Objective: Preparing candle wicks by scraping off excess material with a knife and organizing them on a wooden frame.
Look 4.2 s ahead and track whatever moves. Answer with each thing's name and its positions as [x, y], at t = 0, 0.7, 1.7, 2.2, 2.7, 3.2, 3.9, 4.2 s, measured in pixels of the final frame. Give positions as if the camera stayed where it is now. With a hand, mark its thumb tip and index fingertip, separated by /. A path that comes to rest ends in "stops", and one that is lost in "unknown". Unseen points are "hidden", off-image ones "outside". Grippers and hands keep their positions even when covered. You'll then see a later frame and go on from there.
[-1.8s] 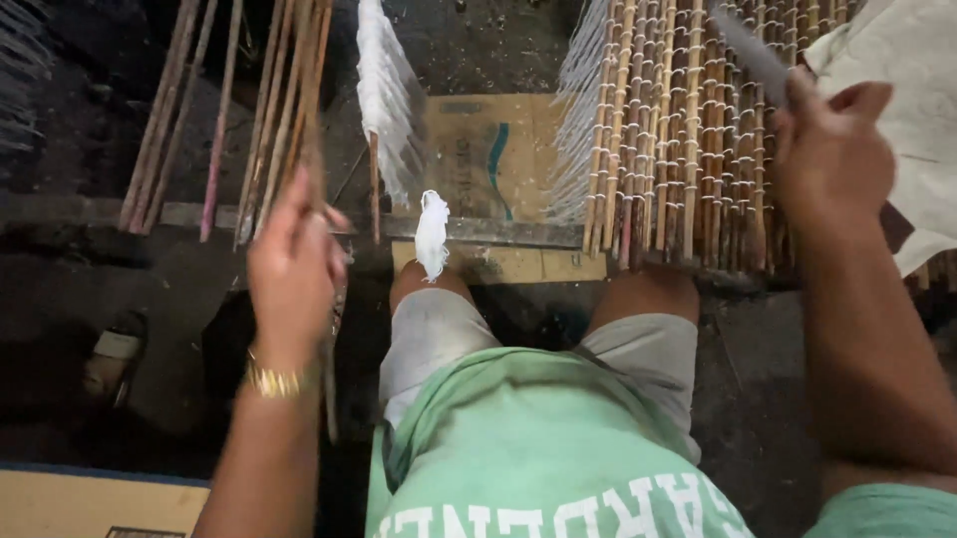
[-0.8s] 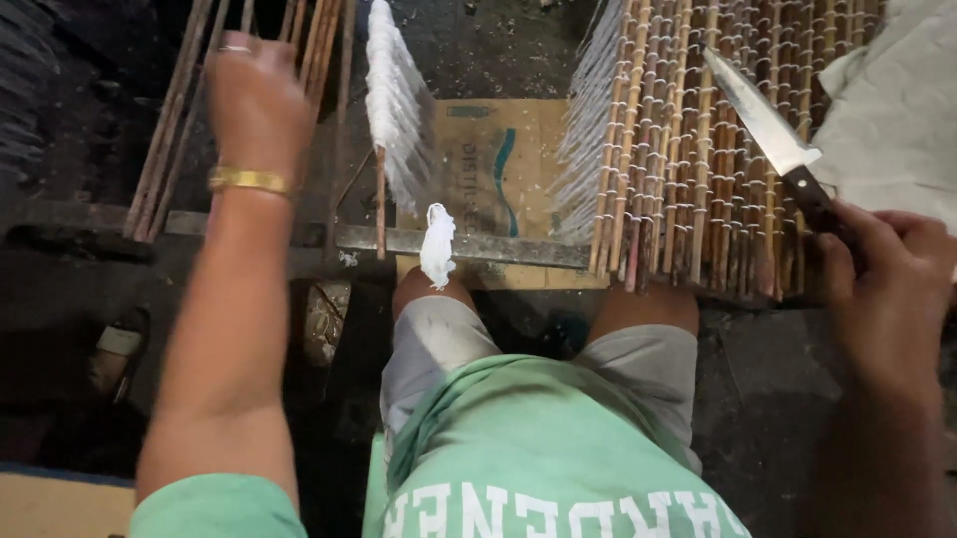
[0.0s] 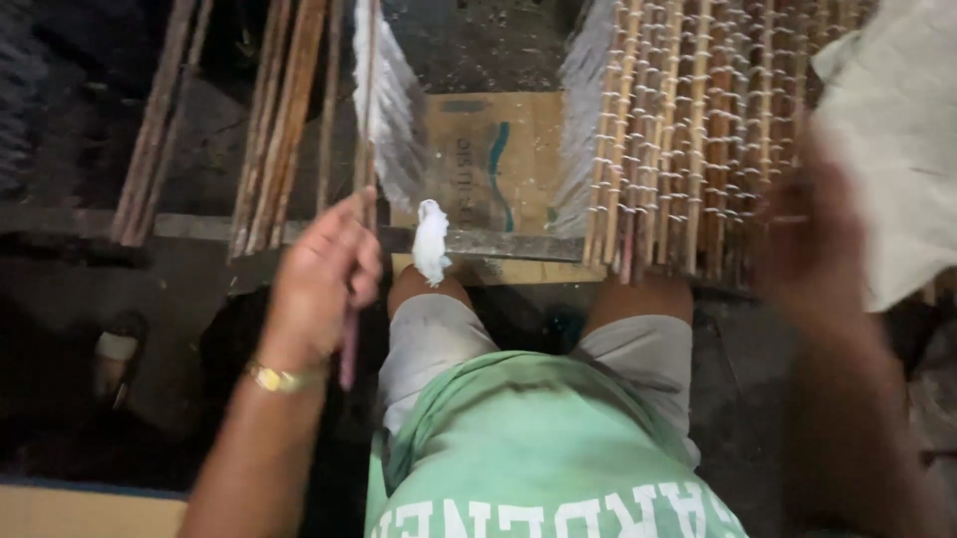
kitchen knife with dark handle: [723, 156] [538, 225] [566, 181] [651, 88] [663, 82] [700, 64] [478, 239] [454, 217]
pink-tipped wooden stick: [363, 164] [434, 213] [462, 236] [491, 251] [485, 255] [497, 265] [373, 305] [321, 322]
left hand: [359, 220]/[384, 205] [408, 330]/[434, 307] [431, 354]/[447, 338] [440, 366]/[457, 368] [431, 368]/[438, 388] [440, 375]/[454, 377] [412, 357]/[417, 328] [367, 350]/[380, 316]
right hand: [767, 190]/[766, 168] [604, 241]/[597, 238] [644, 216]/[654, 237] [713, 175]/[694, 142] [695, 130]/[699, 154] [730, 127]/[707, 86] [527, 231]/[499, 209] [505, 244]/[470, 207]

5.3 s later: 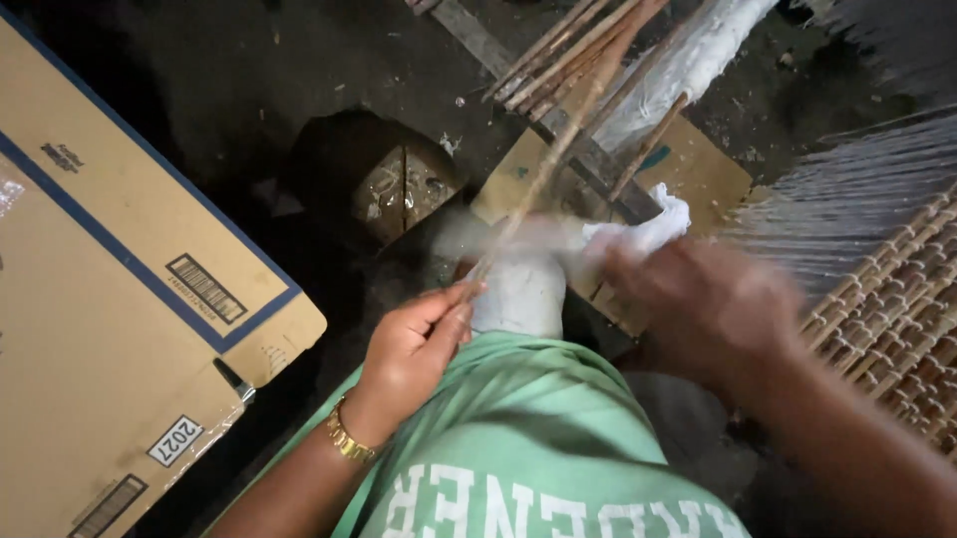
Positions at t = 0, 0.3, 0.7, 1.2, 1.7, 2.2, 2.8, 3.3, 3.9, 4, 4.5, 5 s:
kitchen knife with dark handle: [576, 242] [662, 188] [673, 187] [597, 280] [764, 128] [587, 180] [531, 153] [593, 72] [527, 137] [483, 264] [480, 238] [570, 95]
pink-tipped wooden stick: [523, 209] [502, 213] [515, 200] [542, 207] [571, 230] [369, 96] [391, 222] [388, 233] [370, 254] [386, 255] [373, 276] [389, 284]
left hand: [464, 308]/[479, 288] [458, 305]/[472, 295] [468, 306]/[481, 309] [478, 291]/[495, 295] [510, 255]/[529, 233] [351, 100]/[255, 30] [379, 225]/[419, 219] [385, 298]/[421, 285] [358, 314]/[400, 305] [368, 319]/[407, 315] [359, 342]/[401, 345] [366, 350]/[405, 355]
right hand: [672, 271]/[654, 245] [701, 202]/[718, 204] [715, 221]/[724, 204] [651, 262]/[693, 311] [765, 178]/[821, 79] [615, 262]/[598, 185] [575, 193]/[571, 170] [630, 114]/[628, 138] [561, 177]/[561, 173] [504, 261]/[524, 277] [524, 248]/[508, 206] [649, 180]/[573, 105]

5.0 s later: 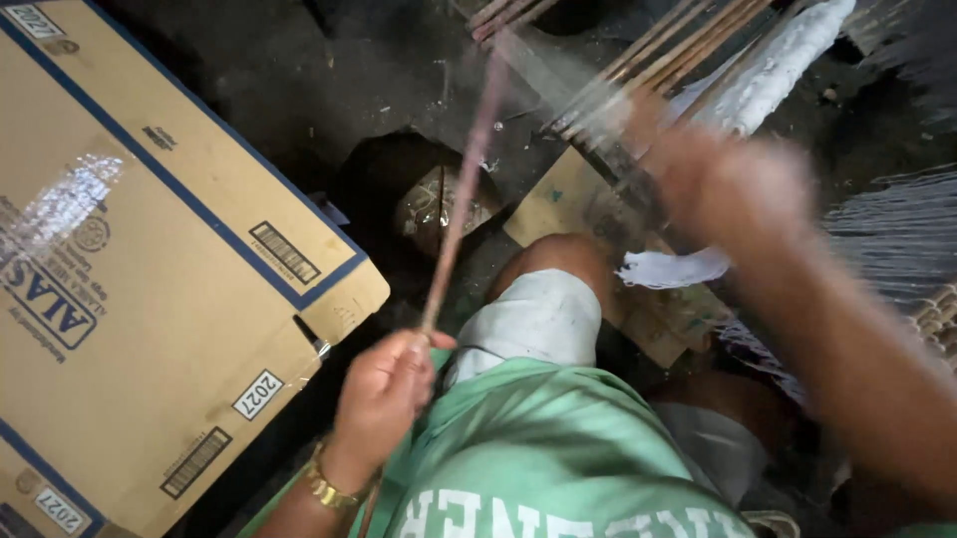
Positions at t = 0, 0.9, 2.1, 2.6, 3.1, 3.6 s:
kitchen knife with dark handle: [616, 120] [687, 85] [641, 144] [700, 85] [661, 160] [594, 249]
pink-tipped wooden stick: [440, 284] [450, 292] [465, 290] [453, 286] [457, 288] [472, 269]
left hand: [416, 343]/[450, 352] [437, 349]/[473, 353] [445, 349]/[467, 326] [434, 347]/[462, 332] [446, 338]/[459, 332] [456, 335]/[471, 315]
right hand: [689, 198]/[618, 128] [710, 126]/[726, 108] [635, 193]/[680, 212] [727, 128]/[721, 91] [701, 246]/[667, 157] [671, 275]/[612, 220]

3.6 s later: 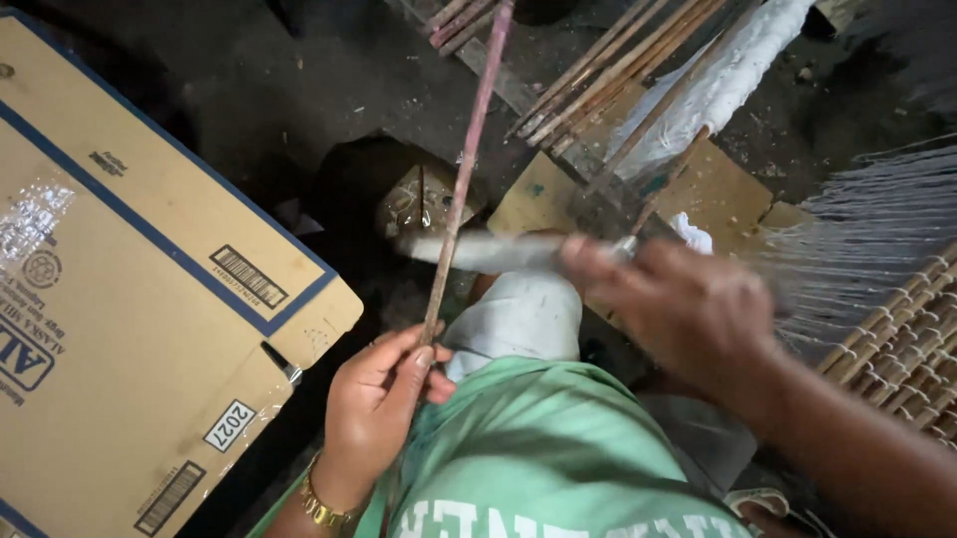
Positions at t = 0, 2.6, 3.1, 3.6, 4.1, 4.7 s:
kitchen knife with dark handle: [565, 256] hidden hidden hidden [588, 299] [611, 168]
pink-tipped wooden stick: [440, 284] [564, 8] hidden hidden hidden hidden
thin tan wooden stick: hidden hidden hidden outside [506, 218] [469, 260]
left hand: [426, 354]/[441, 331] [510, 63]/[524, 19] [551, 45]/[567, 29] [529, 5]/outside [469, 304]/[501, 301] [417, 382]/[454, 401]
right hand: [644, 281]/[583, 225] outside outside outside [620, 305]/[603, 282] [647, 196]/[685, 229]

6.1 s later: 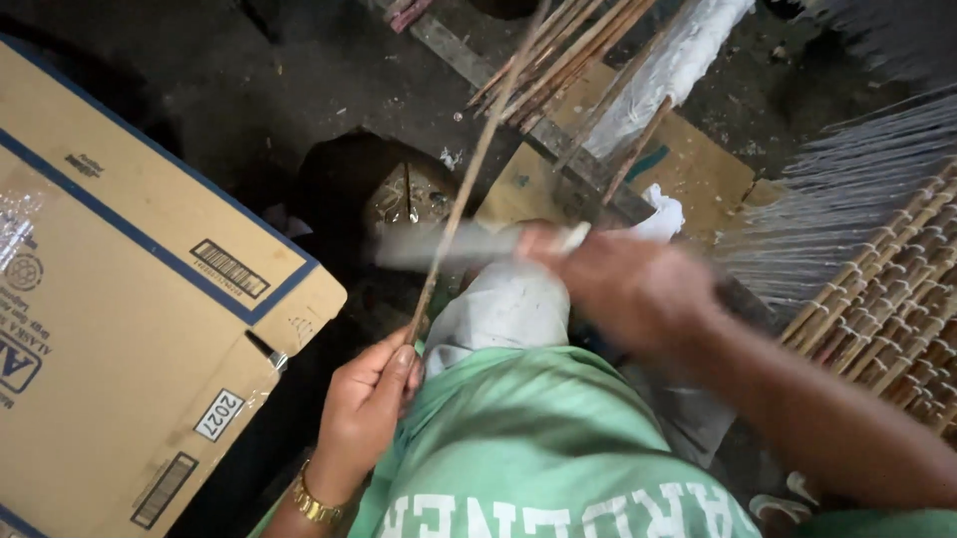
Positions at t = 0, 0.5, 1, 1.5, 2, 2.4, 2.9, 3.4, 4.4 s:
kitchen knife with dark handle: [531, 245] [547, 216] [529, 253] [584, 142] [522, 245] [549, 190] [548, 213] [667, 49] [761, 30]
thin tan wooden stick: [452, 224] [465, 206] [453, 198] [451, 198] [448, 191] [468, 178] [461, 169] [512, 196] [419, 162]
left hand: [406, 352]/[429, 326] [407, 346]/[420, 320] [391, 334]/[400, 309] [386, 344]/[403, 322] [387, 334]/[390, 310] [393, 329]/[392, 307] [376, 324]/[372, 297] [385, 306]/[389, 282] [413, 195]/[440, 155]
right hand: [633, 284]/[585, 239] [627, 265]/[567, 219] [603, 276]/[582, 262] [673, 223]/[649, 160] [604, 250]/[552, 238] [575, 222]/[582, 226] [577, 215]/[624, 256] [666, 134]/[722, 4] [746, 107]/[736, 72]

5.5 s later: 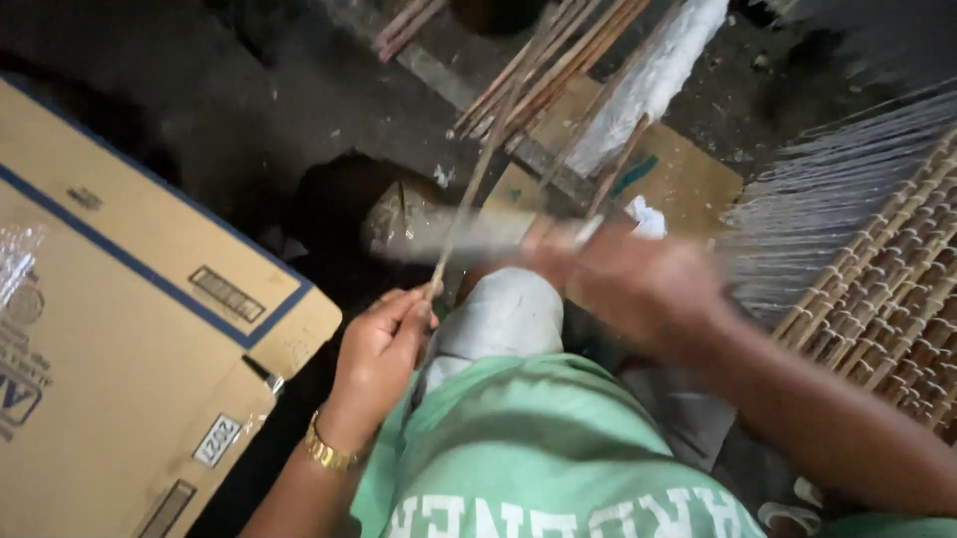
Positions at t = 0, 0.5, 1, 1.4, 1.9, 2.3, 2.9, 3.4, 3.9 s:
kitchen knife with dark handle: [535, 238] [578, 169] [767, 53] hidden hidden hidden hidden hidden [666, 118]
thin tan wooden stick: [446, 257] [435, 258] [480, 261] [307, 160] [509, 18] [530, 2] hidden hidden hidden
thin reddish-brown wooden stick: hidden hidden hidden outside outside outside outside outside [491, 228]
left hand: [423, 304]/[440, 285] [430, 310]/[449, 292] [443, 321]/[451, 293] [370, 240]/[371, 199] [455, 118]/[458, 72] [475, 62]/[495, 19] [488, 16]/[482, 9] [483, 9]/[478, 11] [457, 301]/[468, 278]
right hand: [607, 284]/[553, 234] [639, 244]/[601, 212] [811, 74]/[802, 70] outside outside outside outside outside [713, 148]/[685, 153]

